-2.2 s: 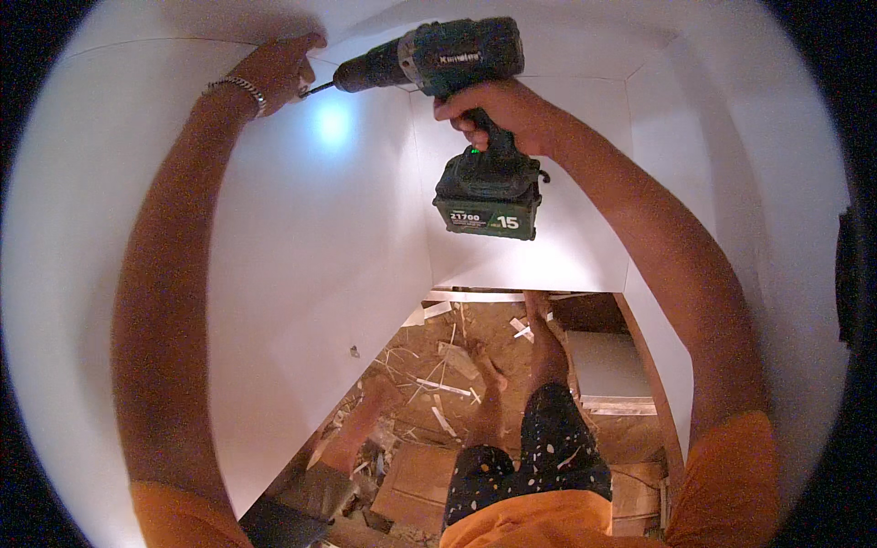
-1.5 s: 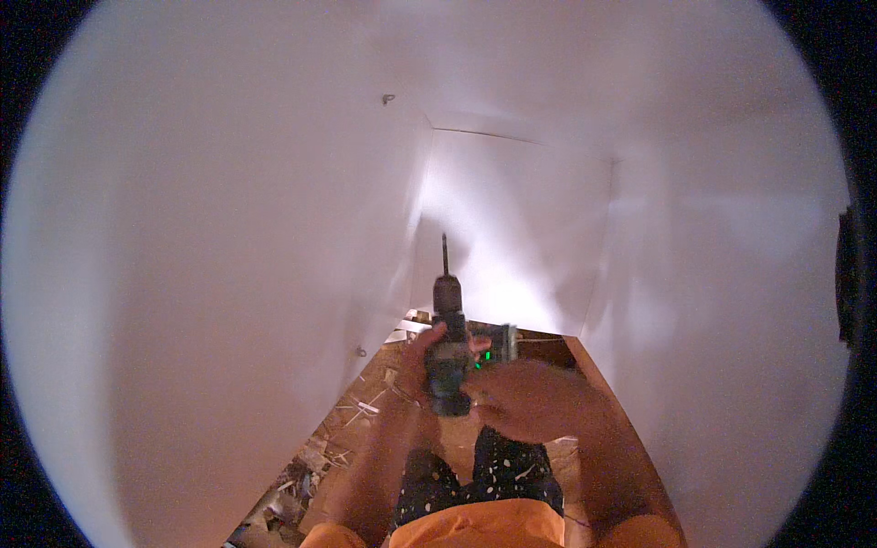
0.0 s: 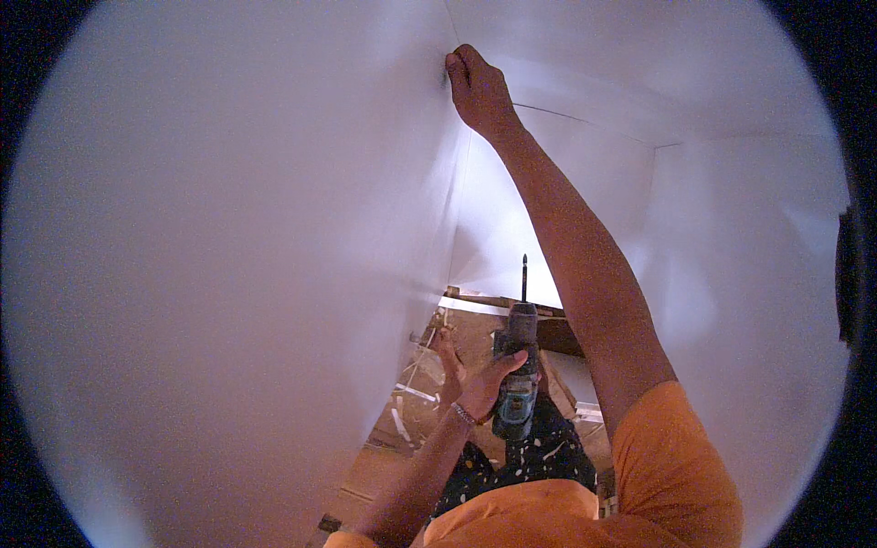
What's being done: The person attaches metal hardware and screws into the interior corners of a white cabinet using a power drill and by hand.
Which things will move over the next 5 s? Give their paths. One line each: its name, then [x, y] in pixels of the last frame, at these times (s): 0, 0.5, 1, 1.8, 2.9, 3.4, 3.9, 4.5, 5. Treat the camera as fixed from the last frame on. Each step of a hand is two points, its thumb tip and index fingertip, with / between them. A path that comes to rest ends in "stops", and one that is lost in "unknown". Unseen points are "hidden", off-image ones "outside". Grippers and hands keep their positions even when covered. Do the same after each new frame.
teal and black cordless drill: [517, 373] [531, 381] [546, 422] outside [690, 536] outside [713, 529] [739, 504] outside
small metal shelf bracket: hidden hidden hidden hidden hidden hidden hidden [778, 424] outside
small screw: hidden hidden hidden hidden [742, 505] [719, 543] [760, 458] [772, 437] [670, 522]
left hand: [518, 347]/[532, 359] [532, 356]/[546, 363] [542, 390]/[558, 399] [684, 525]/[671, 524] [742, 506]/[742, 500] [728, 543]/[728, 532] [762, 466]/[765, 453] [780, 423]/[779, 420] outside
right hand: [451, 59]/[453, 64] [573, 186]/[565, 204] [526, 459]/[551, 415] outside/[625, 533] [671, 543]/[678, 537] outside [696, 540]/[704, 525] [719, 520]/[732, 508] outside

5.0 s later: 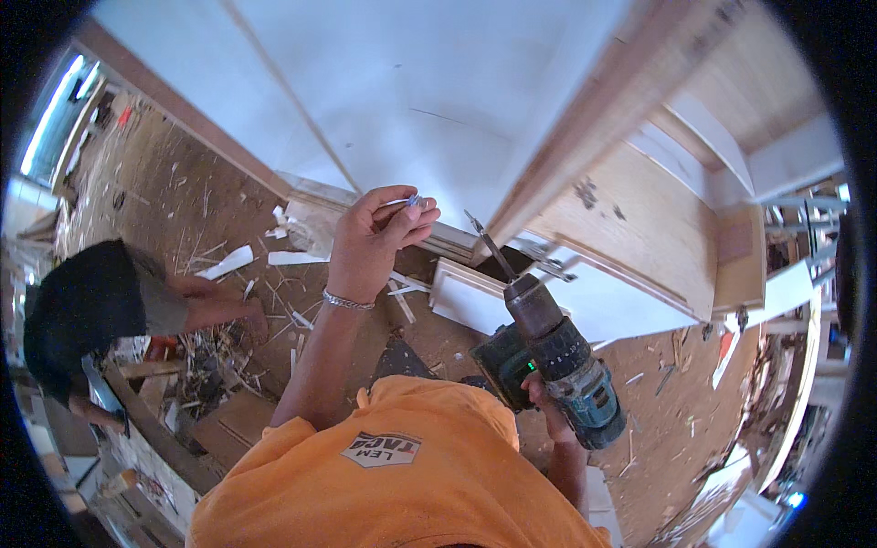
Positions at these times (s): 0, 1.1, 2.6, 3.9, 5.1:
teal and black cordless drill: [558, 362] hidden [388, 215] [425, 189] [435, 215]
small metal shelf bracket: [411, 201] [278, 102] [309, 78] [342, 107] [363, 50]
small screw: [469, 215] hidden [326, 88] [376, 88] [375, 67]
left hand: [415, 206]/[416, 197] [274, 104]/[279, 99] [302, 63]/[315, 78] [341, 108]/[354, 102] [358, 52]/[363, 50]

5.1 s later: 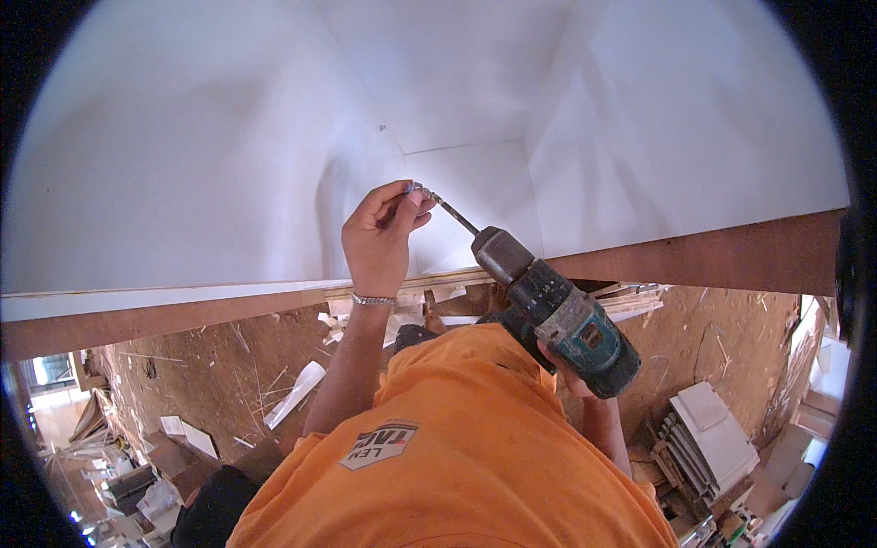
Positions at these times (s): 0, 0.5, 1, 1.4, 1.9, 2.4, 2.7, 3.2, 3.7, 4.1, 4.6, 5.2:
teal and black cordless drill: [556, 312] [555, 313] [535, 314] [500, 294] [487, 262] [487, 248] [487, 247] [486, 246] [492, 249] [494, 249] [498, 252] [487, 248]
small metal shelf bracket: [415, 188] [423, 192] [382, 235] [350, 263] [345, 254] [349, 258] stops
small screw: [428, 193] [433, 199] [392, 235] [363, 257] [351, 249] hidden hidden hidden hidden hidden hidden hidden
left hand: [414, 196]/[413, 186] [422, 202]/[420, 187] [363, 232]/[370, 223] [353, 260]/[359, 244] [336, 252]/[340, 235] [337, 253]/[342, 243] [337, 256]/[346, 246] [338, 256]/[347, 245] [339, 259]/[345, 244] [336, 249]/[343, 239] stops
right hand: [545, 349]/[557, 320] [542, 349]/[553, 321] [534, 334]/[538, 310] [502, 315]/[501, 292] [490, 289]/[485, 267] [488, 272]/[485, 250] [489, 271]/[486, 250] [485, 269]/[483, 251] [494, 275]/[491, 252] [498, 274]/[493, 256] [501, 274]/[501, 254] [488, 265]/[482, 249]

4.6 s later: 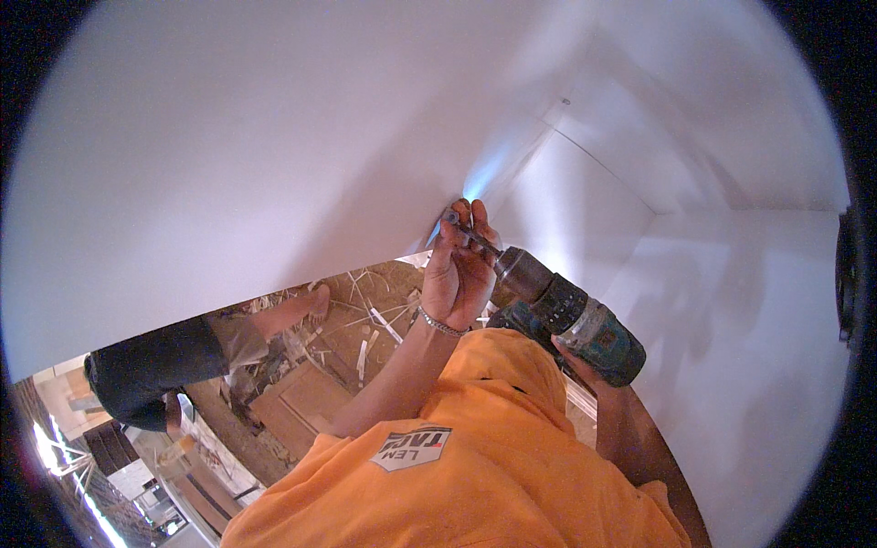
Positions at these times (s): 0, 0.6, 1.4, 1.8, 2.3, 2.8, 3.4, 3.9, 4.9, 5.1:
teal and black cordless drill: [569, 316] [566, 314] [518, 330] [477, 341] [466, 349] [475, 343] [477, 334] [558, 323] [555, 357] [539, 399]
small metal shelf bracket: [451, 216] [449, 219] [449, 200] [479, 184] [486, 193] [480, 200] [468, 212] stops
left hand: [438, 226]/[462, 213] [440, 226]/[459, 212] [538, 297]/[541, 303] [503, 326]/[503, 327] [489, 334]/[491, 334] [501, 331]/[502, 330] [502, 313]/[500, 315] [520, 301]/[530, 263] [452, 198]/[454, 188] [457, 195]/[468, 177]
right hand: [554, 340]/[569, 318] [555, 333]/[561, 308] [540, 349]/[546, 331] [480, 189]/[473, 220] [482, 192]/[476, 214] [479, 200]/[483, 204] [563, 229]/[570, 227] [522, 333]/[540, 318] [528, 373]/[539, 357] [514, 419]/[529, 404]

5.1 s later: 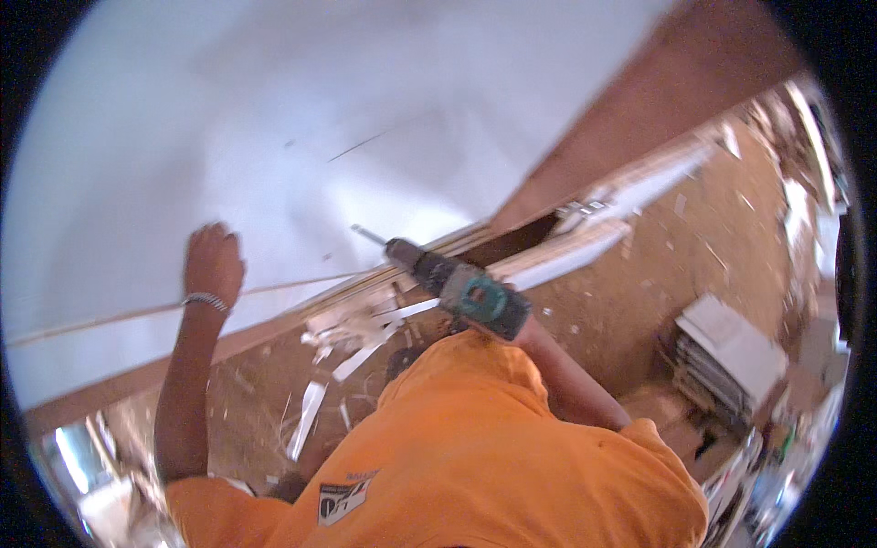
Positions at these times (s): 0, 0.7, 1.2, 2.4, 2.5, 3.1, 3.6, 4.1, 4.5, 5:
teal and black cordless drill: [463, 289] [610, 353] [708, 327] [704, 300] [709, 291] [727, 265] [726, 236] [694, 280] [638, 358] [563, 385]
small metal shelf bracket: hidden hidden hidden hidden hidden [546, 123] [625, 181] [611, 297] [458, 460] [376, 500]
small screw: hidden hidden hidden [674, 223] [682, 214] [668, 185] [664, 166] [593, 260] [470, 384] [384, 476]
left hand: [236, 256]/[230, 243] [571, 276]/[567, 268] [585, 113]/[580, 111] [675, 213]/[665, 203] [678, 203]/[669, 193] [553, 136]/[548, 130] [633, 174]/[624, 171] [611, 310]/[599, 283] [449, 477]/[442, 449] [372, 517]/[364, 493]
right hand: [469, 322]/[464, 300] [605, 376]/[611, 348] [697, 342]/[700, 334] [693, 326]/[697, 312] [696, 318]/[697, 303] [720, 288]/[717, 270] [726, 260]/[721, 245] [694, 304]/[692, 288] [636, 399]/[626, 371] [571, 420]/[567, 402]

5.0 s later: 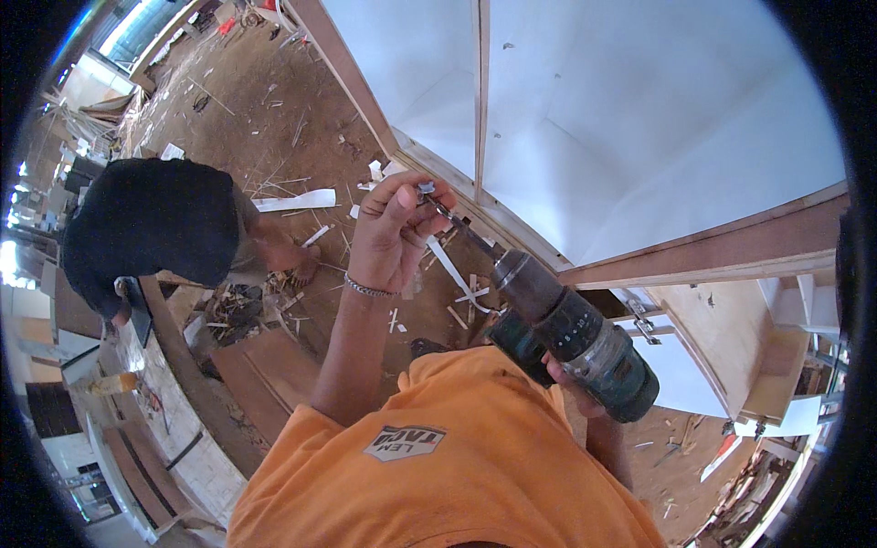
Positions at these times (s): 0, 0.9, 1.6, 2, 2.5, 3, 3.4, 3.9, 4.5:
teal and black cordless drill: [573, 337] [623, 186] [682, 2] outside [683, 1] [685, 4] outside outside outside
small metal shelf bracket: [425, 190] [552, 28] outside outside outside outside outside outside hidden
small screw: [434, 201] [545, 44] outside outside outside outside outside hidden hidden
left hand: [400, 192]/[424, 178] [531, 26]/[552, 21] outside outside outside outside outside outside outside
right hand: [545, 369]/[553, 357] [599, 208]/[607, 198] [665, 9]/[663, 20] [666, 11]/[663, 20] [669, 15]/[665, 18] [668, 16]/[665, 23] [667, 10]/[666, 16] [666, 8]/[665, 16] [665, 2]/[667, 12]

